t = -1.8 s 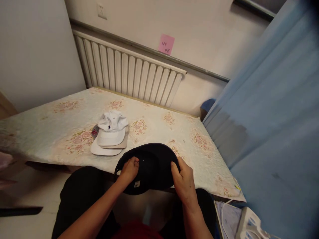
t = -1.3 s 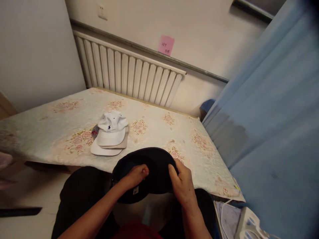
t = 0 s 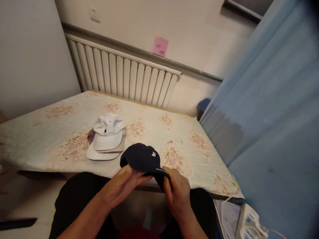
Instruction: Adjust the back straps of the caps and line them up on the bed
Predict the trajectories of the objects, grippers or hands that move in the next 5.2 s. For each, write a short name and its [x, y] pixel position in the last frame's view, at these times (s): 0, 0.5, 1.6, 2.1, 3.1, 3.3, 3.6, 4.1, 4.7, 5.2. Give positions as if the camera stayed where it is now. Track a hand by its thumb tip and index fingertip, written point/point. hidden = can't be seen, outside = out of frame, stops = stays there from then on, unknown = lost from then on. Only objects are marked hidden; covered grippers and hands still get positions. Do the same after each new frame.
dark navy cap with white lettering: [145, 161] [140, 160] [148, 176] [150, 184] [152, 185] [153, 184] [151, 184] [148, 180] [149, 183] [150, 182]
left hand: [135, 166]/[147, 158] [129, 166]/[135, 160] [135, 164]/[142, 159] [133, 166]/[141, 160] [135, 162]/[148, 160] [137, 166]/[148, 164] [138, 165]/[148, 167] [133, 161]/[143, 158] [136, 161]/[144, 159] [135, 162]/[145, 160]
right hand: [167, 178]/[161, 168] [170, 179]/[166, 168] [167, 178]/[164, 165] [169, 178]/[166, 169] [171, 175]/[164, 171] [171, 175]/[165, 172] [171, 176]/[163, 173] [167, 187]/[161, 176] [167, 187]/[163, 176] [168, 186]/[164, 175]

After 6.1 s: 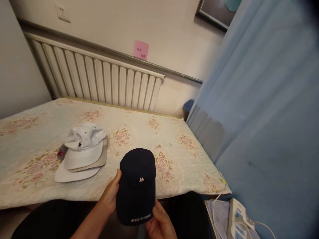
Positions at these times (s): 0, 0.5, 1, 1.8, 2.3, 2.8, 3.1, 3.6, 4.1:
dark navy cap with white lettering: [137, 185] [158, 153] [166, 134] [163, 132] [162, 136] [162, 139] stops
left hand: [126, 171]/[137, 175] [128, 171]/[127, 164] stops
right hand: [154, 208]/[149, 194] [168, 169]/[168, 160] [171, 146]/[173, 142] [168, 142]/[169, 139] [168, 147]/[169, 143] [168, 149]/[169, 147] [169, 149]/[170, 149] [168, 155]/[169, 153] [164, 161]/[162, 159]

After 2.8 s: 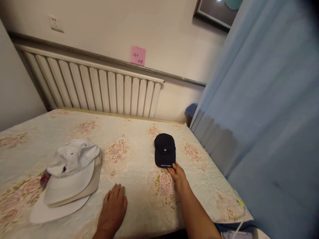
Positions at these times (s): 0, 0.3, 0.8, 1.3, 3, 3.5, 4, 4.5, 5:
white cap with dark polo logo: [72, 169] [72, 169] [72, 169] [72, 169] hidden hidden [77, 165] [86, 154] [99, 147]
right hand: [172, 163]/[173, 161] [173, 162]/[174, 162] [172, 171]/[173, 168] [167, 179]/[165, 177] [151, 200]/[147, 199] stops

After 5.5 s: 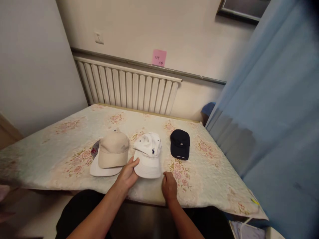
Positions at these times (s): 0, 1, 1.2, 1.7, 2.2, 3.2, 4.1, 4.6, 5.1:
white cap with dark polo logo: [148, 153] [154, 174] [155, 176] [157, 178] [159, 183] [156, 179] [152, 191] [142, 179] [143, 184]
left hand: [141, 159]/[141, 153] [148, 180]/[149, 172] [148, 180]/[151, 173] [151, 173]/[157, 171] [158, 178]/[161, 170] [164, 189]/[166, 181] [152, 172]/[162, 177] [159, 181]/[160, 174] [161, 195]/[165, 186]
right hand: [167, 177]/[163, 174] [167, 175]/[164, 175] [168, 174]/[163, 174] [167, 173]/[162, 171] [168, 176]/[165, 172] [169, 174]/[170, 174] [169, 179]/[170, 182] [170, 180]/[169, 181] [165, 183]/[165, 180]

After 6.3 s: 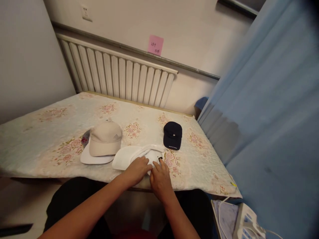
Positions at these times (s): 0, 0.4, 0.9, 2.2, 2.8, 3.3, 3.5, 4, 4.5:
white cap with dark polo logo: [138, 157] [146, 161] [144, 160] [139, 163] [138, 163] [138, 165] [137, 166] [135, 164] [135, 164]
left hand: [149, 171]/[149, 171] [141, 167]/[141, 169] [142, 172]/[144, 173] [139, 180]/[145, 177] [140, 169]/[140, 173] [140, 169]/[139, 172] [140, 170]/[142, 172] stops
right hand: [153, 173]/[150, 169] [148, 177]/[150, 178] [149, 177]/[150, 178] [155, 170]/[152, 173] [153, 178]/[149, 176] [159, 166]/[157, 169] [158, 165]/[156, 170] [148, 167]/[146, 168] [146, 168]/[145, 169]

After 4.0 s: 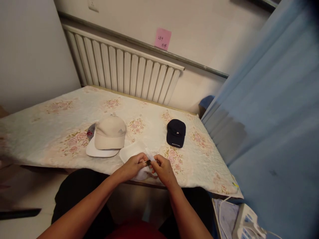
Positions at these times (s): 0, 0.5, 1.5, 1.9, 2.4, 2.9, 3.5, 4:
left hand: [147, 164]/[147, 164] [147, 165]/[147, 165] [145, 172]/[147, 171] [145, 174]/[146, 173] [141, 170]/[143, 172] [142, 169]/[141, 171] [145, 166]/[144, 168] [145, 167]/[145, 168]
right hand: [153, 162]/[151, 164] [151, 163]/[150, 165] [149, 169]/[151, 168] [150, 170]/[151, 168] [157, 158]/[155, 162] [170, 150]/[166, 151] [148, 163]/[149, 168] [147, 168]/[148, 166]

